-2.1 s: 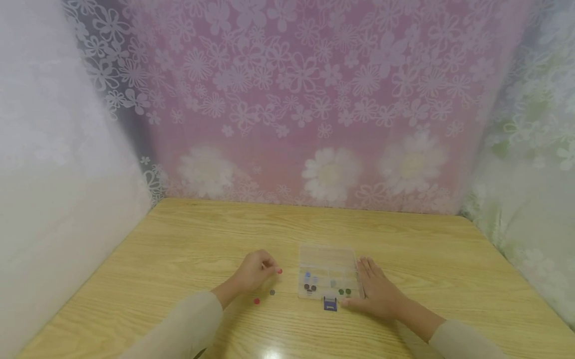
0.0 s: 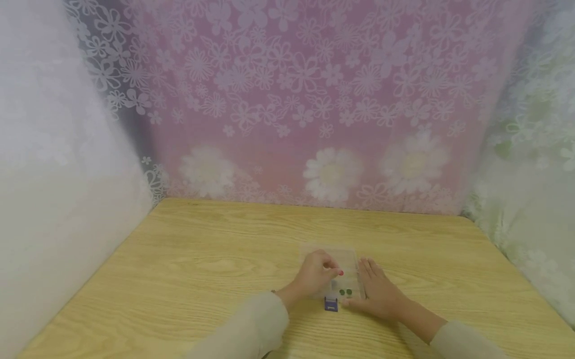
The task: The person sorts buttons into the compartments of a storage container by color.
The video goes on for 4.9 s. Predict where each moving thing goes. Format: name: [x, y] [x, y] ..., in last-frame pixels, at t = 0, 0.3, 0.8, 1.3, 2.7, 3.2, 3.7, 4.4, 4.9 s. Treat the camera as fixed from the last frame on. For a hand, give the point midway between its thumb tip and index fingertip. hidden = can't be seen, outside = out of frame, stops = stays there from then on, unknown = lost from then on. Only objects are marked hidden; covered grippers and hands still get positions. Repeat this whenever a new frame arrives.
pinkish-red button: [341, 272] [346, 273] [353, 276] hidden [350, 284] stops
left hand: [345, 271] [351, 271] [358, 277] [357, 279] [339, 277] [327, 277] [314, 278] [299, 278] [288, 280]

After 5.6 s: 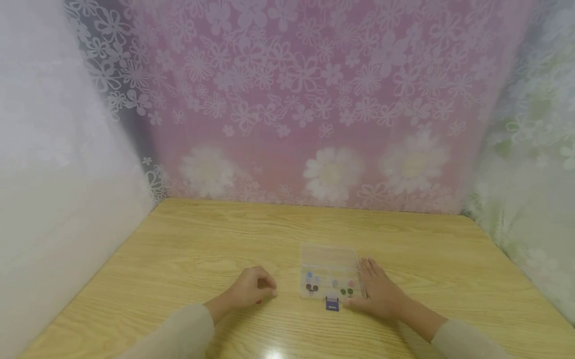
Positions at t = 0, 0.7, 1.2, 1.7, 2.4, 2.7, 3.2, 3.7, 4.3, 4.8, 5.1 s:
gray button: [274, 293] [274, 292] [275, 290] [278, 285] [288, 279] [294, 275] [305, 272] [317, 270] [328, 272] [334, 273] [337, 274]
left hand: [283, 290] [281, 291] [281, 289] [284, 285] [294, 277] [298, 275] [310, 271] [322, 269] [334, 272] [339, 273] [342, 275]

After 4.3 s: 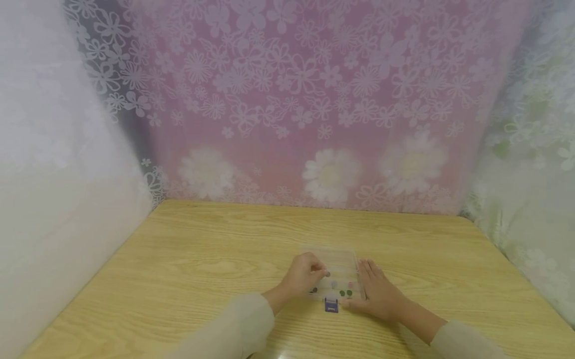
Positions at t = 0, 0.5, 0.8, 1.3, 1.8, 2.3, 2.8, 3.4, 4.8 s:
left hand: [333, 273] [339, 274] [341, 276] [343, 274] [342, 276] [338, 273] [330, 272] [317, 272] [287, 282]

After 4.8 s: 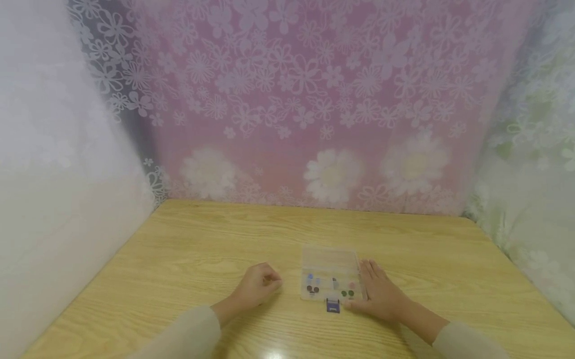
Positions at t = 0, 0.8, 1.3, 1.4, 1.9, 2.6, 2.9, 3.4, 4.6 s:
pinkish-red button: [259, 303] [259, 303] [259, 302] [259, 302] [260, 301] [261, 298] [262, 298] [262, 294] [287, 279]
left hand: [288, 282] [273, 295] [269, 301] [269, 301] [268, 301] [268, 297] [268, 297] [269, 293] [292, 279]

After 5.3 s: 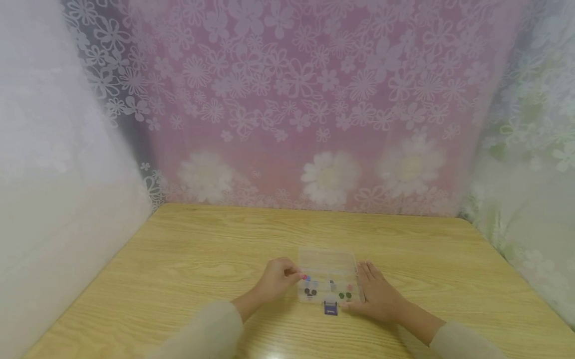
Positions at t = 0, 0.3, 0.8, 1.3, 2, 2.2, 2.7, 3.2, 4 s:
pinkish-red button: [305, 277] [313, 275] [326, 272] [337, 273] [350, 276] [350, 277] [349, 279] stops
left hand: [310, 277] [319, 276] [332, 273] [343, 272] [354, 275] [355, 276] [354, 280] [355, 281] [332, 277]

